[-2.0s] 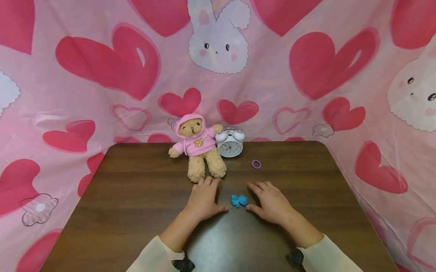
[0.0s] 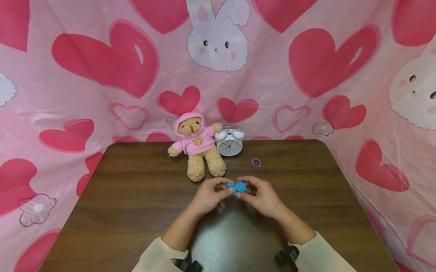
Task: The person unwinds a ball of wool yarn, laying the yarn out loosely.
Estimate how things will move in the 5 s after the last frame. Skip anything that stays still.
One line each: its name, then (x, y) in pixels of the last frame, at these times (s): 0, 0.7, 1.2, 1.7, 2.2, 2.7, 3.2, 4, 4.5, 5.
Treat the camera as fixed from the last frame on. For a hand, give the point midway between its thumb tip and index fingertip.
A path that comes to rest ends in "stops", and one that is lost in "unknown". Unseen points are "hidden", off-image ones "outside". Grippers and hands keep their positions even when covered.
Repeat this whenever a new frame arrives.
small ball of blue yarn: (237, 187) (238, 188) (240, 190) (238, 192) (238, 193) (239, 190) (241, 195) (237, 191) stops

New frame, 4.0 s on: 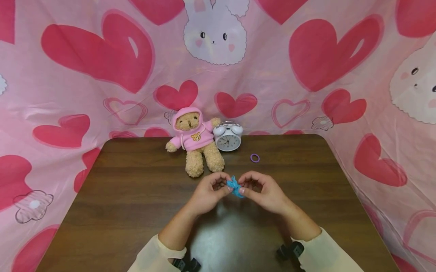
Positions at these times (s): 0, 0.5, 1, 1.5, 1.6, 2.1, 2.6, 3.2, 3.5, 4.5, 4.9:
small ball of blue yarn: (235, 187) (234, 187) (236, 188) (232, 182) (231, 181) (231, 182) (229, 182) (226, 186) (221, 180) (202, 175) (195, 174)
left hand: (232, 188) (231, 188) (234, 189) (231, 183) (230, 182) (226, 183) (227, 184) (221, 186) (216, 183) (198, 177) (189, 176)
right hand: (240, 188) (238, 190) (239, 188) (237, 188) (238, 187) (244, 183) (247, 183) (254, 183) (256, 182) (270, 179) (277, 180)

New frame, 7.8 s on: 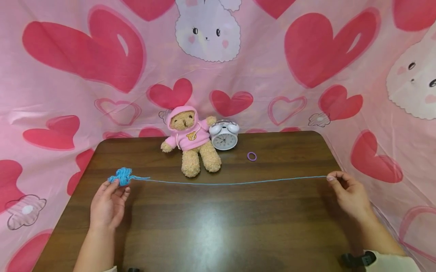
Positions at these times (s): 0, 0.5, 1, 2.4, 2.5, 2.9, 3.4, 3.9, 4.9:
small ball of blue yarn: (122, 176) (109, 178) (105, 179) (123, 176) (124, 176) (132, 176) (147, 173) (164, 170) (197, 170)
left hand: (113, 180) (100, 182) (96, 184) (113, 180) (115, 180) (123, 179) (139, 176) (156, 173) (190, 173)
right hand: (332, 179) (339, 177) (340, 182) (333, 184) (330, 183) (312, 177) (287, 173) (260, 174) (224, 182)

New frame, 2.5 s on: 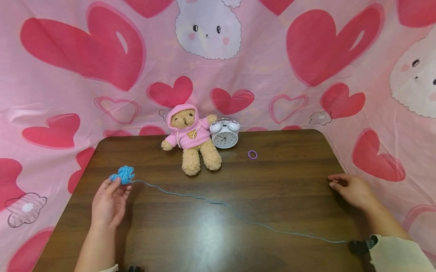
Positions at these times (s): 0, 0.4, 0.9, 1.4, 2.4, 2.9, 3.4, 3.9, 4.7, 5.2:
small ball of blue yarn: (124, 175) (133, 175) (147, 172) (164, 169) (197, 169) (207, 171) (205, 171) (200, 171) (194, 179) (181, 169)
left hand: (115, 179) (123, 178) (139, 175) (156, 172) (191, 172) (200, 174) (199, 173) (194, 174) (187, 179) (173, 173)
right hand: (331, 182) (313, 176) (287, 172) (260, 173) (224, 181) (214, 183) (213, 183) (221, 182) (236, 171) (243, 174)

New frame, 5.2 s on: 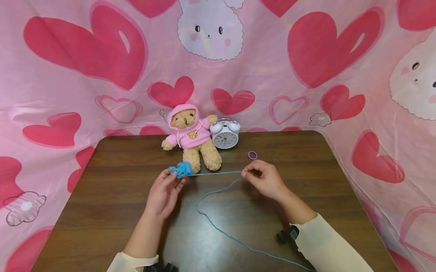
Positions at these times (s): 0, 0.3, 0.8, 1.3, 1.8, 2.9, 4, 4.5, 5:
small ball of blue yarn: (182, 169) (177, 170) (167, 171) (161, 167) (152, 170) (131, 173) (106, 179) (102, 179) (111, 178)
left hand: (174, 173) (167, 172) (158, 172) (149, 170) (141, 172) (118, 177) (93, 184) (89, 185) (98, 183)
right hand: (243, 175) (248, 175) (259, 176) (269, 181) (284, 176) (319, 172) (331, 177) (334, 179) (334, 179)

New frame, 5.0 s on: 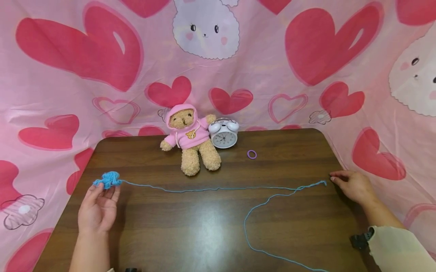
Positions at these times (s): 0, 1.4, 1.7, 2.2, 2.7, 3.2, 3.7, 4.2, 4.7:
small ball of blue yarn: (110, 180) (138, 172) (147, 170) (163, 168) (179, 167) (192, 167) (195, 165) (191, 164) (177, 166)
left hand: (97, 184) (128, 176) (137, 173) (154, 169) (170, 168) (183, 168) (186, 165) (182, 165) (168, 168)
right hand: (334, 177) (296, 166) (281, 165) (254, 167) (234, 169) (217, 175) (209, 183) (212, 186) (222, 183)

